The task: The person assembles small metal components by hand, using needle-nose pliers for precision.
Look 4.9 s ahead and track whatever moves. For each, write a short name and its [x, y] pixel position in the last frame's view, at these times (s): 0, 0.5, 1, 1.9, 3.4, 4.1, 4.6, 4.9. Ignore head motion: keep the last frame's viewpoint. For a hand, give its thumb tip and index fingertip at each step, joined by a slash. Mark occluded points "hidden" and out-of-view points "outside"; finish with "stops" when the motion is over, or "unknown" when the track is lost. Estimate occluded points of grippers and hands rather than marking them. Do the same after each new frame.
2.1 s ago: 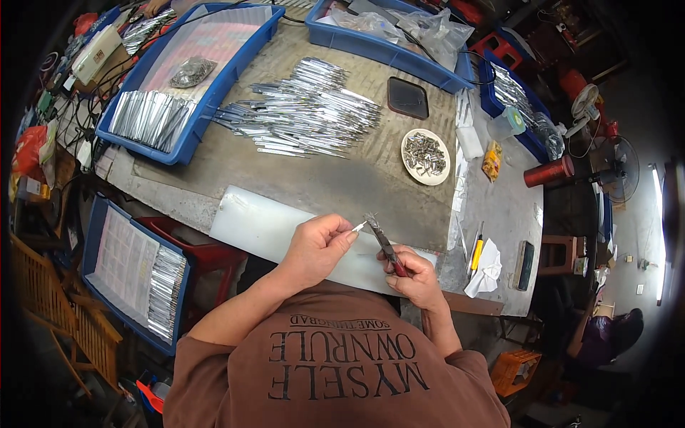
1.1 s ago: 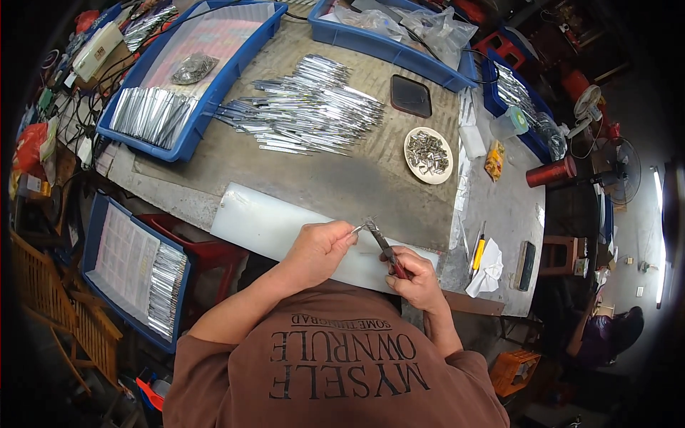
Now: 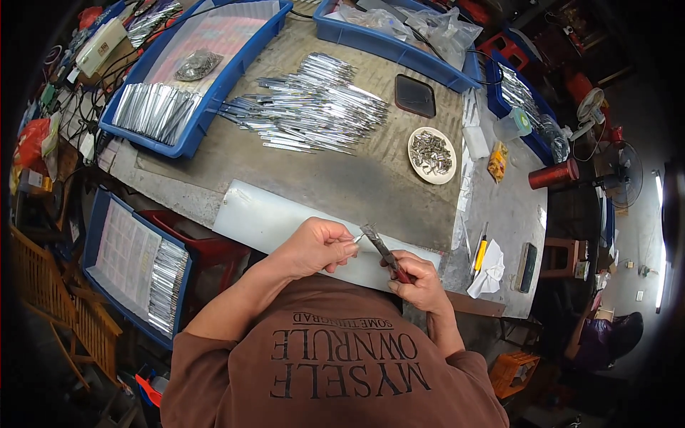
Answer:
red-handled pliers: [386, 254] [389, 246] [387, 249] [390, 252] [391, 247] [407, 224] [401, 215] [401, 215]
slim silver metal rod: [355, 241] [359, 227] [357, 230] [360, 238] [361, 228] [359, 229] [375, 250] [376, 256]
left hand: [359, 247]/[355, 255] [358, 232]/[352, 227] [357, 236]/[352, 240] [356, 233]/[366, 250] [362, 233]/[365, 242] [356, 231]/[364, 243] [368, 252]/[375, 265] [372, 258]/[375, 272]
right hand: [393, 287]/[400, 278] [392, 277]/[398, 268] [391, 280]/[396, 269] [397, 284]/[400, 277] [396, 283]/[401, 273] [407, 248]/[417, 240] [397, 241]/[396, 235] [393, 245]/[396, 243]

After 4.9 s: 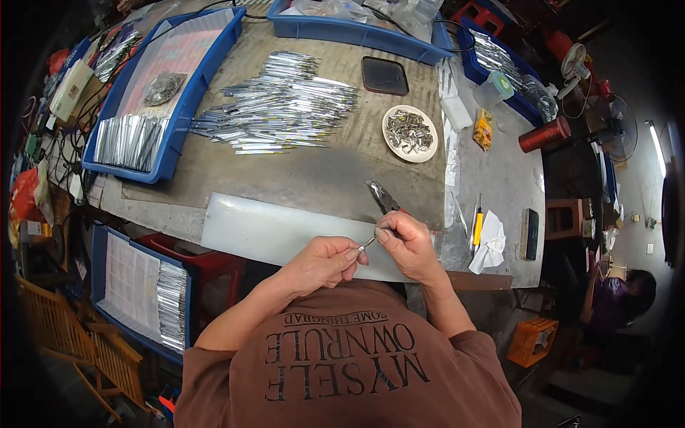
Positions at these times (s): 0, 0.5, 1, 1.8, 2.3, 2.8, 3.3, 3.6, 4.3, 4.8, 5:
slim silver metal rod: [363, 246] [361, 245] [370, 238] [164, 286] [173, 287] hidden hidden hidden hidden hidden hidden
slim silver metal rod: hidden hidden hidden hidden hidden hidden hidden hidden [269, 160] [337, 234] [342, 238]
slim silver metal rod: hidden hidden hidden hidden hidden hidden hidden hidden [285, 168] [262, 163] [262, 163]
left hand: [358, 250]/[364, 263] [356, 245]/[363, 258] [358, 245]/[358, 246] [161, 288]/[159, 291] [172, 287]/[169, 289] [158, 259]/[154, 257] [247, 168]/[246, 154] [260, 153]/[260, 150] [268, 180]/[265, 176] [320, 241]/[320, 235] [327, 246]/[329, 237]
right hand: [379, 233]/[382, 230] [375, 235]/[376, 229] [379, 228]/[378, 226] [381, 217]/[382, 212] [379, 222]/[381, 218] [384, 221]/[384, 218] [377, 233]/[377, 232] [381, 235]/[381, 233] [378, 236]/[378, 235] [369, 219]/[370, 217] [373, 220]/[375, 223]

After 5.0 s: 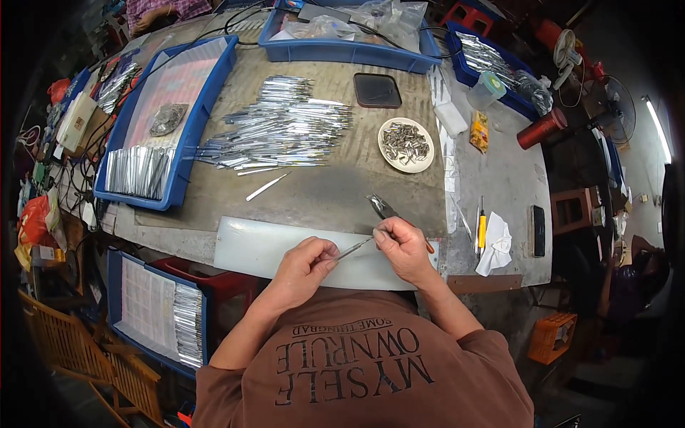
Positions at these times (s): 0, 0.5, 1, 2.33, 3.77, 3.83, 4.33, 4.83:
small metal clip: hidden hidden hidden hidden hidden hidden [409, 171] [395, 200]
left hand: [333, 262]/[335, 253] [347, 259]/[348, 249] [351, 253]/[353, 246] [348, 247]/[350, 240] stops
right hand: [376, 233]/[378, 236] [378, 236]/[379, 239] [372, 239]/[373, 241] [369, 232]/[372, 228] [405, 175]/[410, 168] [406, 175]/[410, 168] [408, 175]/[414, 170] [396, 203]/[401, 196]

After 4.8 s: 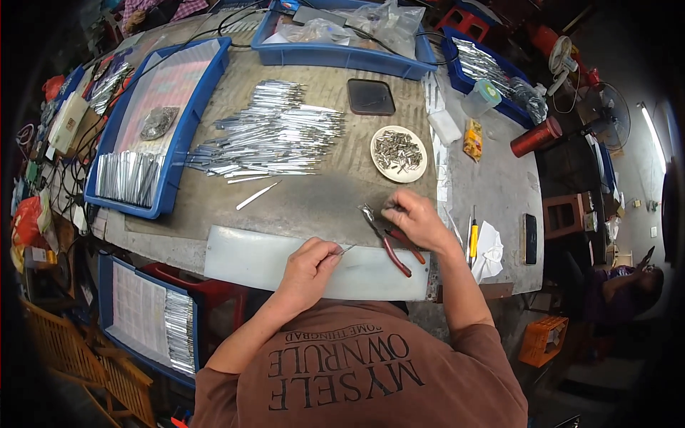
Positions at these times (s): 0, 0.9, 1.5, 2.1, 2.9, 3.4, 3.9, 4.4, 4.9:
slim silver metal rod: [342, 253] [348, 258] [349, 262] [336, 263] [327, 258] [339, 266] [350, 266] stops
small metal clip: [386, 210] [364, 252] [357, 259] hidden hidden hidden [356, 263] stops
left hand: [336, 257]/[337, 251] [342, 262]/[342, 256] [344, 267]/[346, 259] [330, 270]/[332, 266] [325, 263]/[321, 265] [333, 272]/[333, 272] [344, 270]/[345, 266] stops
right hand: [387, 213]/[393, 206] [368, 256]/[371, 246] [362, 265]/[364, 254] [344, 266]/[352, 257] [337, 265]/[345, 259] [346, 270]/[354, 267] [356, 263]/[366, 262] [356, 261]/[363, 258] [354, 263]/[361, 266]

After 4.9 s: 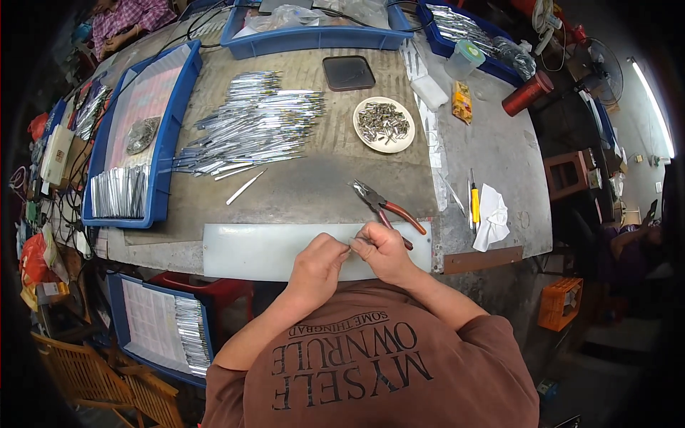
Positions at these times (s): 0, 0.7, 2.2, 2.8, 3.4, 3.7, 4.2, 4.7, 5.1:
red-handled pliers: [378, 203] [380, 207] [379, 211] [371, 224] [371, 230] [371, 232] [369, 231] stops
slim silver metal rod: [349, 248] [341, 243] [332, 230] [331, 223] [329, 225] [328, 228] [326, 225] stops
small metal clip: [352, 245] [353, 236] [340, 220] [337, 210] [338, 215] [337, 217] stops
left hand: [346, 253]/[344, 250] [336, 246]/[335, 243] [329, 233]/[338, 231] [330, 226]/[336, 226] [331, 229]/[334, 231] [329, 233]/[326, 236] [327, 228]/[324, 235] [326, 230]/[325, 236] [320, 235]/[316, 238]
right hand: [351, 242]/[360, 244] [380, 229]/[390, 213] [410, 253]/[387, 237] [398, 267]/[383, 252] [393, 267]/[381, 257] [389, 265]/[379, 254] [388, 267]/[379, 254] [388, 269]/[378, 256] [384, 268]/[374, 256]

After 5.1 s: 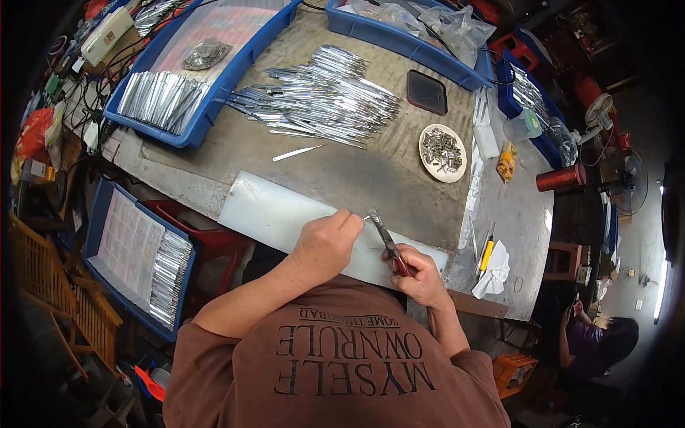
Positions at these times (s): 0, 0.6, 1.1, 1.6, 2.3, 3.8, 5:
slim silver metal rod: [363, 219] [361, 234] [360, 230] [361, 221] [362, 216] [361, 226] [363, 220]
left hand: [356, 227]/[352, 228] [359, 237]/[358, 250] [359, 236]/[354, 238] [358, 229]/[355, 231] [359, 223]/[357, 219] [358, 235]/[353, 237] [360, 226]/[356, 224]
right hand: [395, 279]/[391, 265] [402, 284]/[408, 271] [403, 282]/[409, 272] [398, 281]/[398, 268] [395, 275]/[392, 260] [399, 281]/[405, 270] [399, 276]/[400, 263]

